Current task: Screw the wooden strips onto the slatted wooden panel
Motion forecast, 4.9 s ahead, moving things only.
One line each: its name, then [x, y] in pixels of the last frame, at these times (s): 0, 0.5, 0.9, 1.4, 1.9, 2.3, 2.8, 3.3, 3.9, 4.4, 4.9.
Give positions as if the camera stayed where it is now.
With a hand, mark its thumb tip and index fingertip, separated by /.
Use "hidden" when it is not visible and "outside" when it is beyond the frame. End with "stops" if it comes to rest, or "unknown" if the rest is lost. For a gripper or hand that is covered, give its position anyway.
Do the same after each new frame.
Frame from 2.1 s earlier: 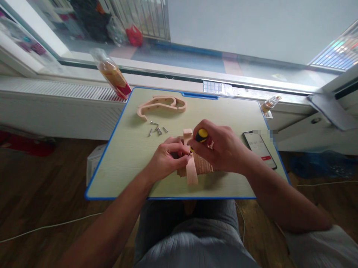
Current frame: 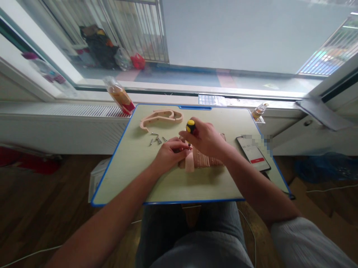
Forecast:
left hand: [191, 151]/[191, 151] [191, 153]/[191, 153] [190, 152]/[191, 152] [188, 152]/[190, 150] [191, 150]/[192, 149] [191, 150]/[192, 148] [191, 148]/[191, 144] stops
right hand: [182, 134]/[191, 133] [183, 137]/[196, 139] [182, 136]/[197, 139] [179, 137]/[197, 137] [180, 138]/[194, 137] [191, 133]/[184, 130] [181, 133]/[188, 131] [180, 133]/[190, 129] [183, 136]/[190, 133] [185, 132]/[191, 128] [190, 134]/[194, 133]

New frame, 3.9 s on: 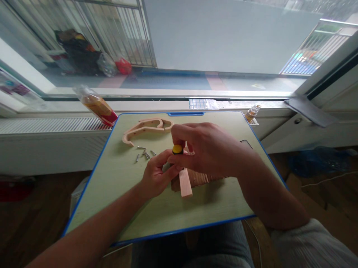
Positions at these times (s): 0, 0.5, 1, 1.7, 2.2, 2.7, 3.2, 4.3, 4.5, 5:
yellow and black screwdriver: [177, 152] [181, 150] stops
right hand: [171, 157]/[179, 152] [173, 152]/[181, 145] [179, 154]/[184, 151] [171, 150]/[188, 152] [187, 151]/[184, 153] [171, 152]/[188, 149] [169, 152]/[184, 152] [181, 154]/[186, 151] [175, 151]/[187, 150] [171, 151]/[189, 153]

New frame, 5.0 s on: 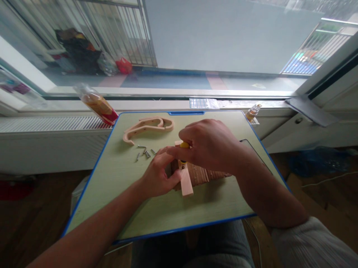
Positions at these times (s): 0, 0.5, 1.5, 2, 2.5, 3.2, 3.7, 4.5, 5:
right hand: [172, 149]/[190, 151] [170, 150]/[188, 147] [174, 148]/[187, 146] [166, 151]/[180, 142] [182, 149]/[177, 149] [172, 150]/[180, 146] [165, 151]/[179, 149] [187, 151]/[177, 150] [177, 151]/[186, 149]

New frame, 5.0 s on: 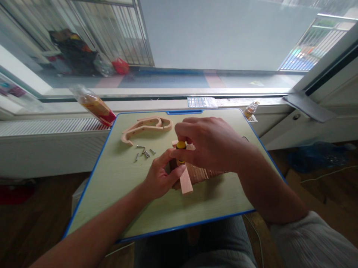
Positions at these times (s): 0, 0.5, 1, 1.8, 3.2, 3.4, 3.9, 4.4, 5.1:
right hand: [175, 149]/[184, 147] [168, 147]/[182, 143] [182, 148]/[174, 149] [165, 149]/[175, 146] [165, 148]/[179, 145] [164, 148]/[178, 143] [175, 149]/[174, 145] [175, 145]/[182, 145] [169, 149]/[179, 142]

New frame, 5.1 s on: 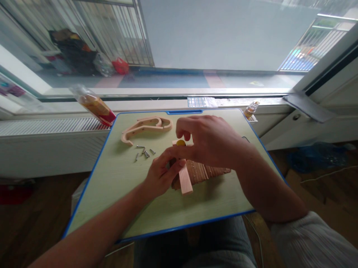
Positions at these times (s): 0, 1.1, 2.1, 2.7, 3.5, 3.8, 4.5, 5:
right hand: [169, 148]/[179, 142] [170, 147]/[183, 148] [176, 146]/[184, 145] [176, 150]/[176, 144] [173, 149]/[187, 146] [169, 149]/[184, 146] [183, 149]/[181, 149] [175, 146]/[187, 145]

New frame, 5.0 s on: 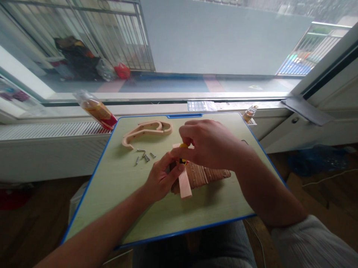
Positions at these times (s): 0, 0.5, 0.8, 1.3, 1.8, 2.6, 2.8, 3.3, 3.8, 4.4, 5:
left hand: [182, 166]/[184, 158] [182, 167]/[184, 160] [184, 165]/[185, 162] [182, 165]/[183, 159] [184, 166]/[182, 162] [183, 166]/[183, 161] [183, 166]/[183, 161] [184, 167]/[183, 161] [184, 166]/[183, 164] [178, 166]/[181, 165] [184, 168]/[186, 163]
right hand: [175, 150]/[187, 149] [172, 153]/[182, 148] [184, 151]/[178, 154] [178, 149]/[186, 149] [171, 151]/[177, 152] [181, 153]/[182, 154] [177, 152]/[185, 151] [170, 153]/[181, 151] [178, 156]/[176, 153] [176, 154]/[184, 153] [172, 155]/[183, 151]

